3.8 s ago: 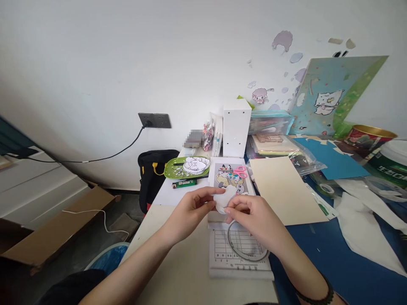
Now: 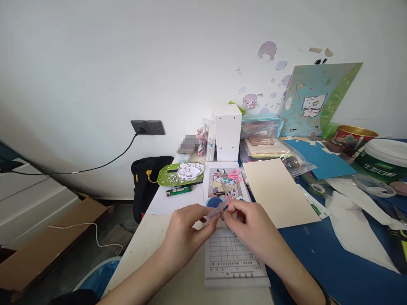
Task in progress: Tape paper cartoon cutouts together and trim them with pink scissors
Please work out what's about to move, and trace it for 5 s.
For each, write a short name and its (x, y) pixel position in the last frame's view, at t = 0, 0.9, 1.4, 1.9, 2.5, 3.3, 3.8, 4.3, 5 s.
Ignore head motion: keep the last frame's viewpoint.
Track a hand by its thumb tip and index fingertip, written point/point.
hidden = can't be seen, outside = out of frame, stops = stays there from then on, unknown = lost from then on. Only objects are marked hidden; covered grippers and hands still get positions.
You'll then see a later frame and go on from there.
blue cartoon girl cutout with white back: (218, 209) (210, 245) (213, 234) (208, 230) (210, 215) (206, 214) (211, 219) (211, 222) (213, 234)
thin white tape roll: (239, 220) (238, 200) (234, 222) (216, 209) (212, 205) (209, 206) (211, 207) (211, 208) (217, 211)
pink scissors: hidden (222, 207) (228, 204) (232, 202) (235, 190) (245, 232) (240, 233) (240, 233) (245, 231)
left hand: (215, 218)/(213, 223) (217, 229)/(213, 232) (212, 219)/(215, 222) (208, 212)/(210, 219) (207, 203)/(208, 209) (204, 203)/(205, 207) (211, 209)/(210, 215) (211, 211)/(209, 218) (214, 218)/(215, 226)
right hand: (226, 213)/(234, 226) (228, 225)/(216, 218) (229, 224)/(223, 197) (233, 200)/(231, 202) (237, 198)/(237, 194) (235, 258)/(241, 254) (234, 251)/(237, 254) (234, 252)/(238, 254) (235, 256)/(241, 249)

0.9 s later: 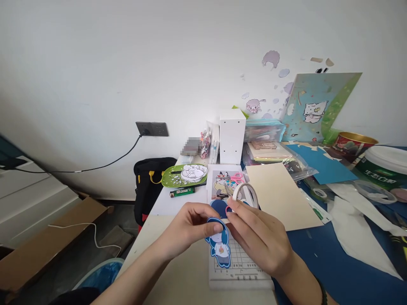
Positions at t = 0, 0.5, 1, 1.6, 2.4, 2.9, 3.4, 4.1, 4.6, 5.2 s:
blue cartoon girl cutout with white back: (219, 243) (222, 233) (217, 229) (217, 215) (213, 214) (219, 219) (219, 222) (221, 233) (226, 245) (187, 219)
thin white tape roll: (245, 201) (242, 222) (224, 209) (219, 205) (216, 206) (219, 207) (218, 208) (225, 211) (228, 211) (215, 207)
pink scissors: (229, 208) (233, 205) (236, 204) (239, 192) (252, 232) (247, 234) (246, 234) (252, 232) (257, 217) (237, 213)
left hand: (225, 228)/(221, 231) (220, 218)/(223, 222) (217, 212)/(218, 219) (215, 203)/(215, 209) (212, 203)/(212, 207) (218, 209)/(217, 215) (218, 211)/(217, 218) (222, 217)/(223, 225) (231, 229)/(228, 236) (200, 199)/(196, 207)
right hand: (235, 225)/(224, 218) (236, 224)/(232, 197) (237, 202)/(235, 204) (242, 200)/(241, 196) (242, 257)/(248, 254) (241, 251)/(244, 254) (240, 252)/(244, 254) (243, 256)/(248, 249) (240, 224)/(235, 220) (232, 213)/(235, 202)

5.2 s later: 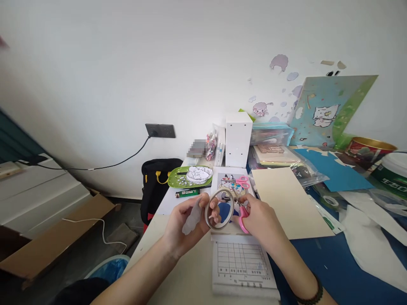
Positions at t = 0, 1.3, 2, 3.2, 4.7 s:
blue cartoon girl cutout with white back: (193, 219) (199, 217) (221, 221) (226, 209) (220, 211)
thin white tape roll: (220, 209) (262, 194) (250, 194) (252, 195) (285, 186)
left hand: (206, 200)/(201, 208) (202, 203)/(219, 200) (224, 208)/(224, 208) (229, 212)/(232, 226) (230, 194)/(230, 187)
right hand: (237, 216)/(240, 205) (248, 204)/(243, 201) (233, 210)/(242, 214) (239, 213)/(251, 207) (275, 186)/(280, 197)

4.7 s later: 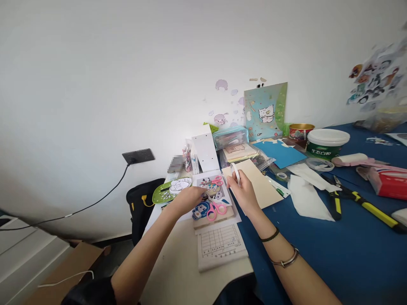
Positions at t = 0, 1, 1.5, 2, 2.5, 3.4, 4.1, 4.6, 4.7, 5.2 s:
thin white tape roll: (235, 174) (226, 178) (224, 179) (211, 182) (211, 183) (188, 167) (185, 168) (191, 181) (190, 183) (187, 190)
left hand: (207, 193)/(207, 188) (205, 166)/(205, 164) (208, 182)/(204, 173) (207, 179)/(203, 173) (211, 179)/(205, 174) (189, 160)/(181, 161) (186, 160)/(178, 161) (197, 173)/(194, 175) (195, 175)/(194, 176) (208, 193)/(206, 189)
right hand: (229, 176)/(234, 183) (238, 171)/(239, 186) (239, 179)/(240, 193) (222, 179)/(216, 177) (223, 181)/(218, 177) (220, 197)/(215, 200) (221, 177)/(221, 178) (220, 176)/(222, 176) stops

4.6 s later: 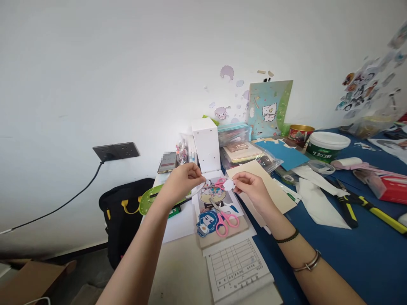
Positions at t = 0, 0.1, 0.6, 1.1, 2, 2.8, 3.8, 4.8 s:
thin white tape roll: (196, 189) (194, 191) (186, 197) hidden hidden hidden hidden (227, 201)
small white-backed paper cutout: (229, 185) (230, 184) (231, 182) (230, 183) hidden (237, 193) hidden (227, 191)
left hand: (204, 178)/(200, 180) (199, 179)/(199, 181) (212, 200)/(209, 195) (208, 185)/(206, 198) (216, 176)/(208, 187) (212, 174)/(206, 183) (215, 175)/(208, 185) (233, 185)/(228, 195)
right hand: (233, 181)/(234, 181) (234, 181)/(235, 181) (235, 178)/(236, 179) (235, 180)/(235, 180) (241, 212)/(239, 217) (241, 193)/(236, 196) (240, 212)/(222, 208) (238, 190)/(236, 187)

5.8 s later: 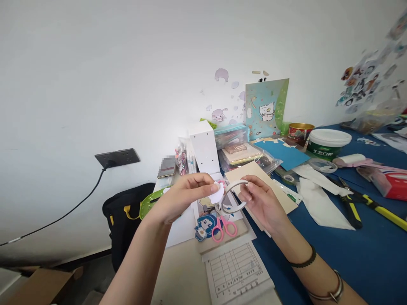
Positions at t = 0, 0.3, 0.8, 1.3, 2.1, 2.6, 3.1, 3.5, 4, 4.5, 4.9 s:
thin white tape roll: (235, 197) (235, 194) (219, 182) (212, 210) (207, 204) (210, 200) (209, 198) (208, 198) (196, 198) (206, 208) (200, 206)
small white-backed paper cutout: (217, 193) (205, 181) (178, 166) (183, 160) (186, 157) (190, 156) (191, 156) (190, 156) (186, 160) (184, 163) (184, 164)
left hand: (220, 186)/(216, 193) (209, 175)/(207, 181) (177, 158)/(179, 166) (188, 169)/(187, 162) (188, 164)/(192, 156) (184, 162)/(192, 150) (193, 161)/(196, 151) (192, 160)/(196, 152) (186, 159)/(192, 156) (182, 158)/(188, 166) (183, 159)/(190, 167)
right hand: (248, 183)/(245, 180) (247, 178)/(244, 176) (208, 165)/(214, 168) (186, 168)/(186, 180) (192, 162)/(188, 170) (193, 160)/(191, 169) (195, 162)/(191, 170) (194, 162)/(192, 171) (188, 170)/(187, 168) (191, 169)/(195, 159) (189, 171)/(192, 159)

